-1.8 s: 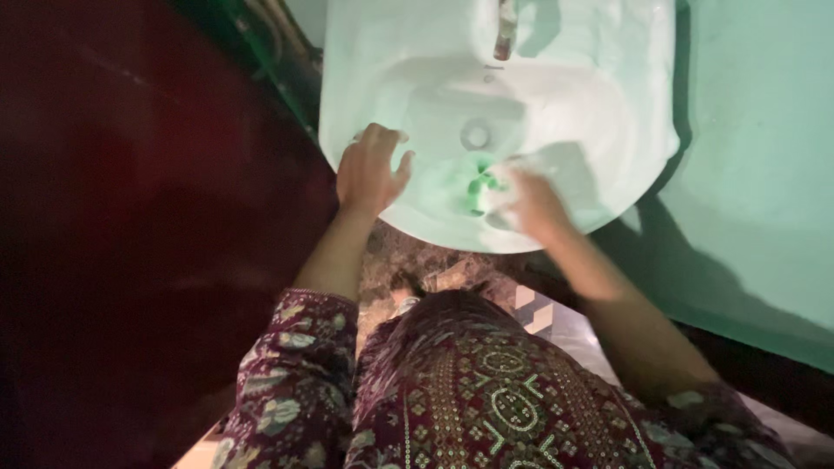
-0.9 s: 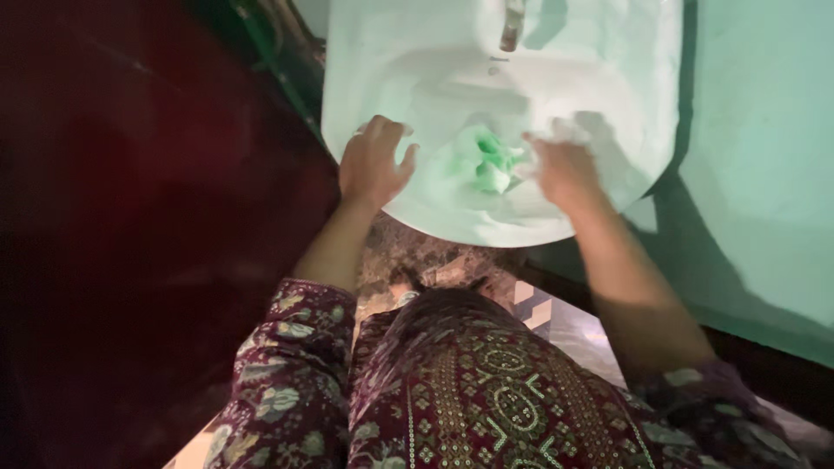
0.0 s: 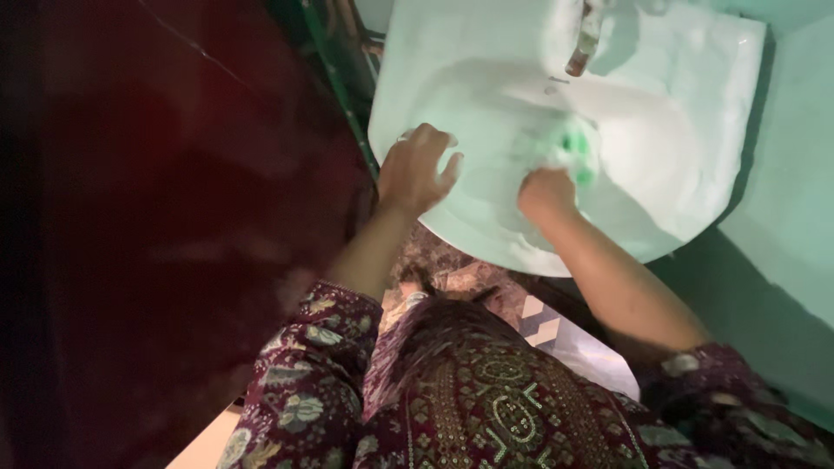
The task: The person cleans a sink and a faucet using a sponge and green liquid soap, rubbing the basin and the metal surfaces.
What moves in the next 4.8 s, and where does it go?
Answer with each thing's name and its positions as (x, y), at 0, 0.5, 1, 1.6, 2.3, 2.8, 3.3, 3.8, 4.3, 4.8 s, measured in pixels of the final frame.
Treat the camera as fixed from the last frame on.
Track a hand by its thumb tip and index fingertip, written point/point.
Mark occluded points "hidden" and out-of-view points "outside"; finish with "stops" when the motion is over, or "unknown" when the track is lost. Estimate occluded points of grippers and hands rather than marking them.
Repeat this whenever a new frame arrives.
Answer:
green soapy sponge: (571, 154) (546, 164) (465, 159) (492, 127) (653, 54) (655, 17) outside outside outside (599, 45)
left hand: (458, 157)/(451, 143) (464, 156)/(451, 129) (467, 158)/(448, 137) (465, 157)/(450, 134) (462, 157)/(447, 134) (461, 153)/(448, 130) (462, 154)/(450, 130) (460, 156)/(448, 133) (418, 133)/(379, 84) (419, 129)/(380, 78)
right hand: (528, 188)/(532, 188) (506, 206)/(509, 198) (458, 207)/(455, 211) (484, 171)/(484, 164) (634, 88)/(660, 50) (648, 34)/outside outside outside (615, 9)/(629, 2) (581, 52)/(622, 21)

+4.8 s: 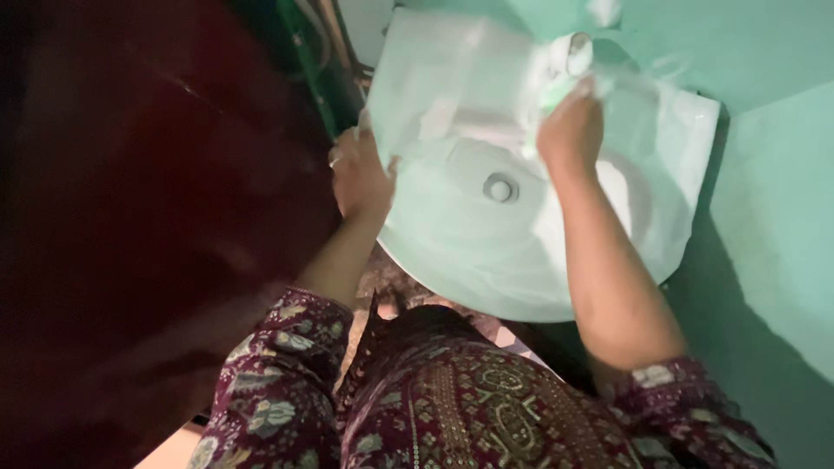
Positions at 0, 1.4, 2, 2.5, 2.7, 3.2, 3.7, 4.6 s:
green soapy sponge: (560, 99) (531, 114) (528, 123) (553, 179) (582, 99) (552, 92) (550, 96) (538, 108)
left hand: (396, 160)/(362, 109) (391, 144)/(352, 92) (402, 142)/(352, 87) (407, 143)/(355, 87) stops
right hand: (545, 104)/(580, 82) (543, 89)/(555, 81) (529, 94)/(553, 94) (537, 163)/(559, 132) (558, 102)/(617, 73) (537, 83)/(601, 63) (533, 80)/(577, 53) (541, 88)/(566, 77)

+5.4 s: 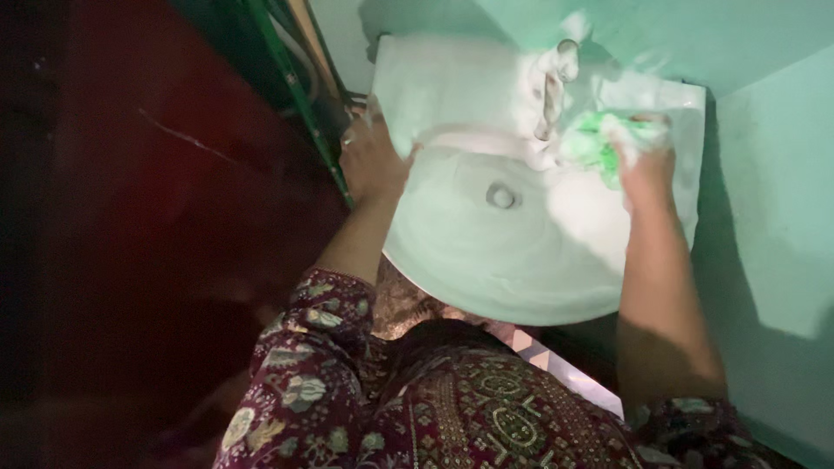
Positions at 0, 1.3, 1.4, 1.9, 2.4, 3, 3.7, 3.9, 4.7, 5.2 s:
green soapy sponge: (607, 141) (556, 86) (556, 93) (552, 93) (549, 86) (551, 84) (549, 91) (551, 120) (554, 140) (648, 117)
right hand: (608, 128)/(624, 121) (537, 90)/(578, 66) (533, 104)/(580, 80) (530, 105)/(560, 75) (546, 104)/(564, 93) (547, 98)/(557, 97) (528, 101)/(563, 82) (530, 133)/(543, 95) (523, 150)/(538, 134) (624, 140)/(626, 131)

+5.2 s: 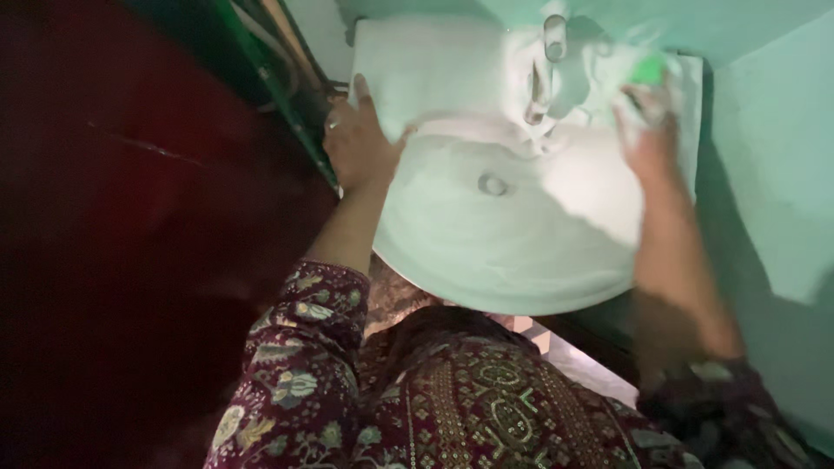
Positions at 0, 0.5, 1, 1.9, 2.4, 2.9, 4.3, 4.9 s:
green soapy sponge: (642, 81) (580, 124) (447, 201) (492, 217) (550, 174) (555, 166) (605, 121) (477, 204)
left hand: (413, 128)/(354, 76) (414, 129)/(355, 79) (415, 133)/(360, 80) (406, 138)/(368, 84) (396, 139)/(348, 92) (395, 133)/(344, 93) (400, 137)/(355, 98) (396, 149)/(362, 102)
right hand: (619, 107)/(621, 97) (570, 144)/(567, 138) (476, 231)/(441, 220) (505, 235)/(505, 231) (552, 184)/(554, 178) (566, 182)/(559, 171) (596, 166)/(596, 143) (474, 232)/(479, 224)

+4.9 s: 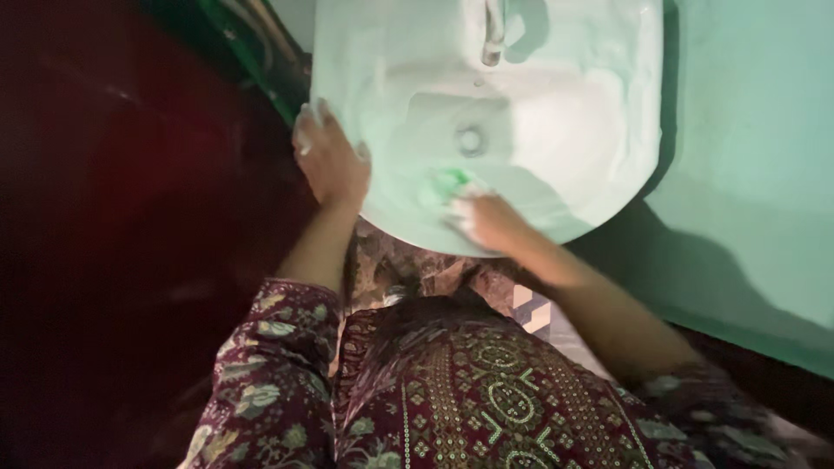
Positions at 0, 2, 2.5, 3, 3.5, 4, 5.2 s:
green soapy sponge: (451, 190) (483, 212) (483, 174) (475, 174) (471, 189) (443, 158) (563, 40)
right hand: (450, 219)/(456, 210) (495, 240)/(496, 232) (491, 215)/(497, 204) (486, 215)/(488, 203) (481, 235)/(483, 228) (480, 197)/(481, 189) (554, 96)/(560, 58)

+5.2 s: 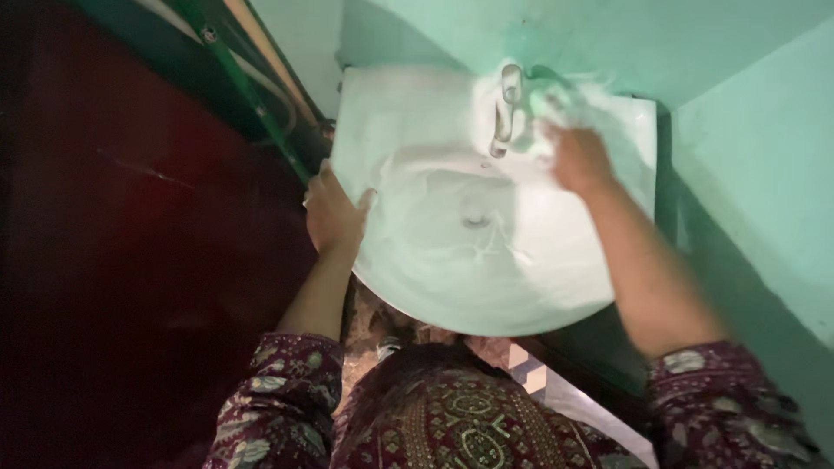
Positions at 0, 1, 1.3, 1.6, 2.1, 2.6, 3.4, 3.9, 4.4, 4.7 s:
green soapy sponge: (547, 111) (495, 211) (495, 211) (486, 205) (523, 202) (468, 235) stops
metal faucet handle: (511, 83) (511, 83) (511, 83) (511, 83) (511, 83) (493, 66) (520, 71) stops
left hand: (372, 194)/(323, 161) (370, 204)/(353, 171) (373, 203)/(356, 173) (371, 205)/(361, 181) (365, 204)/(361, 182) (363, 203)/(362, 186) stops
right hand: (540, 161)/(544, 127) (590, 253)/(593, 244) (542, 273)/(533, 280) (497, 233)/(490, 214) (505, 235)/(497, 221) (499, 69)/(515, 64) (505, 148)/(496, 142) (494, 153)/(490, 145) (591, 131)/(583, 116) (540, 148)/(533, 134)

